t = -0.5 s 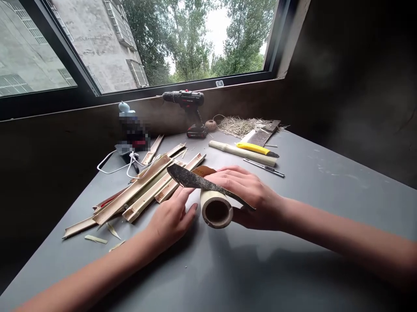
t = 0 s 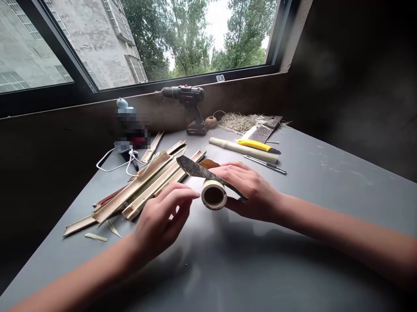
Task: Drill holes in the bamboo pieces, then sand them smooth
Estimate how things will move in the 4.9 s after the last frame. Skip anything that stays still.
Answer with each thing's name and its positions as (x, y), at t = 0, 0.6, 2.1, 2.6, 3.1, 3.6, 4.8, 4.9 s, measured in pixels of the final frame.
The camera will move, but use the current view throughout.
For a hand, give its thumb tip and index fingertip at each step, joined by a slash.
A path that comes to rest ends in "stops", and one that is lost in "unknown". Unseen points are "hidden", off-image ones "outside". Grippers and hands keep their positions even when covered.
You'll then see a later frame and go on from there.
bamboo tube with slanted cut end: (214, 190) (217, 182) (218, 199) (218, 198) (219, 193) (218, 195) (220, 190) (219, 190)
torn sheet of sandpaper: (210, 174) (216, 168) (216, 182) (216, 181) (219, 178) (216, 179) (220, 177) (221, 176)
left hand: (185, 205)/(199, 200) (195, 208)/(214, 187) (186, 222)/(201, 213) (192, 214)/(196, 205) unknown
right hand: (212, 198)/(206, 182) (214, 190)/(210, 175) (220, 211)/(201, 183) (219, 211)/(201, 180) (219, 207)/(205, 180) (219, 208)/(203, 180) (220, 201)/(214, 181) (220, 201)/(215, 182)

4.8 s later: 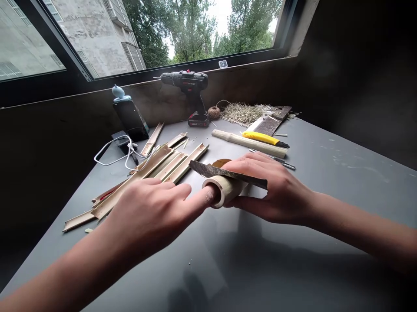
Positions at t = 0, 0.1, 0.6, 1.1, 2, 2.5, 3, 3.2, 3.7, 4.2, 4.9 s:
bamboo tube with slanted cut end: (225, 187) (225, 188) (235, 172) (236, 170) (239, 167) (238, 166) (245, 154) (246, 156) (259, 141) (257, 143) (243, 167)
torn sheet of sandpaper: (226, 172) (227, 172) (234, 158) (235, 157) (235, 156) (234, 157) (237, 147) (236, 150) (239, 142) (246, 139) (233, 147)
left hand: (193, 197)/(201, 198) (201, 201)/(205, 201) (131, 123)/(130, 122) (129, 112)/(132, 114) (218, 173)/(217, 180) (217, 172)/(214, 179) (230, 172)/(220, 181) (220, 171)/(210, 186) (228, 171)/(217, 184) (243, 178)/(235, 195) unknown
right hand: (226, 199)/(220, 178) (225, 199)/(220, 178) (230, 184)/(230, 162) (232, 182)/(234, 162) (230, 177)/(231, 162) (229, 176)/(230, 161) (236, 166)/(233, 155) (237, 167)/(231, 158) (244, 160)/(235, 152) (245, 158)/(241, 146) (246, 175)/(241, 163)

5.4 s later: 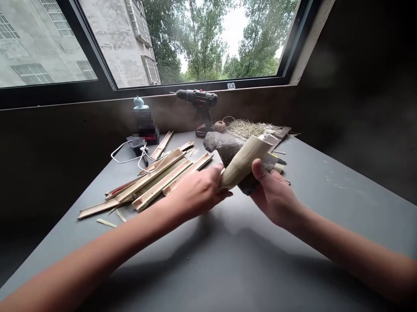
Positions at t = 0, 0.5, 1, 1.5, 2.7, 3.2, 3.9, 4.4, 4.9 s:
bamboo tube with slanted cut end: (241, 164) (222, 188) (221, 189) (217, 194) (217, 191) (216, 199) (224, 193) (225, 187) (227, 185)
torn sheet of sandpaper: (231, 154) (222, 167) (217, 167) (209, 180) (210, 170) (214, 176) (221, 171) (227, 169) (233, 163)
left hand: (229, 195)/(222, 170) (217, 206)/(203, 202) (216, 207)/(202, 203) (217, 207)/(203, 202) (226, 196)/(213, 208) (227, 201)/(216, 212) (228, 202)/(222, 197) (224, 197)/(213, 204) (225, 195)/(212, 205)
right hand: (252, 156)/(239, 160) (228, 182)/(217, 177) (225, 186)/(210, 183) (225, 189)/(210, 185) (220, 186)/(206, 184) (227, 186)/(211, 184) (228, 181)/(215, 180) (228, 178)/(217, 179) (234, 168)/(224, 170)

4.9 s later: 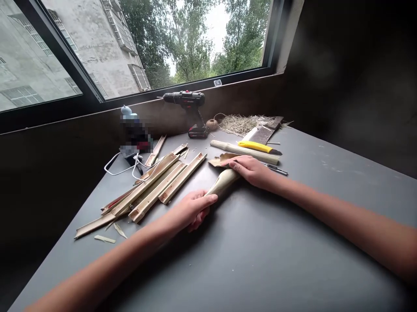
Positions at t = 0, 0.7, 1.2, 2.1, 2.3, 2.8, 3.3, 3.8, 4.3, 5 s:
bamboo tube with slanted cut end: (222, 185) (219, 186) (216, 189) (159, 195) (189, 202) (184, 213) (203, 209) (210, 212) (208, 213) (207, 215)
torn sheet of sandpaper: (226, 161) (222, 159) (219, 165) (230, 170) (231, 170) (232, 170) (231, 156) (203, 190) (206, 183) (201, 192)
left hand: (220, 195)/(209, 207) (212, 190)/(215, 207) (220, 205)/(212, 202) (167, 149)/(171, 155) (202, 185)/(202, 172) (180, 231)/(168, 225) (202, 223)/(184, 219) (209, 223)/(194, 218) (206, 230)/(193, 227) (204, 228)/(192, 228)
right hand: (228, 165)/(218, 169) (225, 166)/(215, 168) (227, 170)/(217, 171) (242, 148)/(227, 155) (242, 150)/(230, 155) (241, 151)/(234, 152) (237, 151)/(229, 155) (214, 199)/(201, 198) (214, 195)/(204, 198) (215, 195)/(204, 197)

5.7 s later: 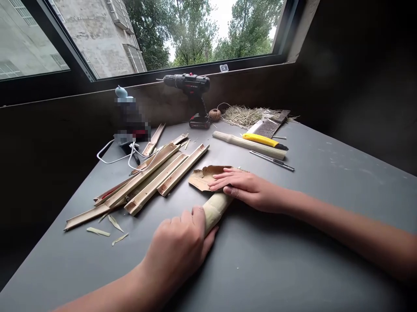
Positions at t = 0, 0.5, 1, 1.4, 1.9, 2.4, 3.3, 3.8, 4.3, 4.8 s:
bamboo tube with slanted cut end: (214, 209) (218, 210) (221, 206) (222, 206) (221, 208) (218, 216) (206, 194) (206, 199) (210, 201) (210, 203)
torn sheet of sandpaper: (210, 179) (213, 178) (224, 162) (224, 162) (223, 166) (211, 191) (225, 164) (217, 163) (204, 183) (211, 164)
left hand: (208, 225)/(195, 228) (214, 230)/(202, 211) (213, 231)/(202, 211) (213, 232)/(202, 210) (213, 232)/(202, 210) (212, 231)/(202, 210) (198, 208)/(183, 204) (205, 214)/(189, 215) (207, 219)/(192, 214) (204, 213)/(189, 222)
right hand: (227, 184)/(213, 186) (229, 188)/(213, 189) (231, 177)/(218, 178) (233, 175)/(221, 176) (229, 183)/(217, 185) (221, 200)/(207, 200) (227, 183)/(213, 176) (221, 185)/(208, 181) (216, 194)/(201, 190) (222, 180)/(210, 181)

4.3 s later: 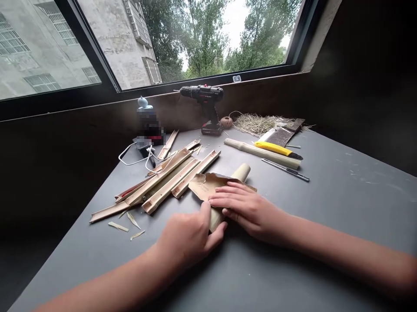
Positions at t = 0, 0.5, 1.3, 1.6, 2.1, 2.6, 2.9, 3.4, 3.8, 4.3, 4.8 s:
bamboo tube with slanted cut end: (222, 205) (223, 207) (216, 210) (220, 204) (223, 206) (230, 204) (219, 208) (221, 201) (223, 203) (222, 210) (223, 210)
torn sheet of sandpaper: (217, 187) (224, 169) (212, 190) (229, 165) (225, 174) (248, 160) (220, 183) (226, 171) (231, 167) (218, 187) (218, 187)
left hand: (219, 223)/(204, 217) (217, 216)/(202, 224) (213, 219)/(201, 222) (209, 226)/(206, 211) (213, 216)/(205, 220) (218, 225)/(207, 212) (216, 223)/(202, 210) (217, 222)/(204, 210) (219, 222)/(206, 210) stops
right hand: (229, 199)/(214, 194) (234, 185)/(222, 186) (228, 200)/(215, 198) (237, 175)/(226, 174) (237, 179)/(229, 185) (254, 168)/(241, 162) (231, 202)/(217, 196) (232, 184)/(221, 184) (234, 176)/(225, 179) (231, 194)/(217, 194) (226, 198)/(212, 199)

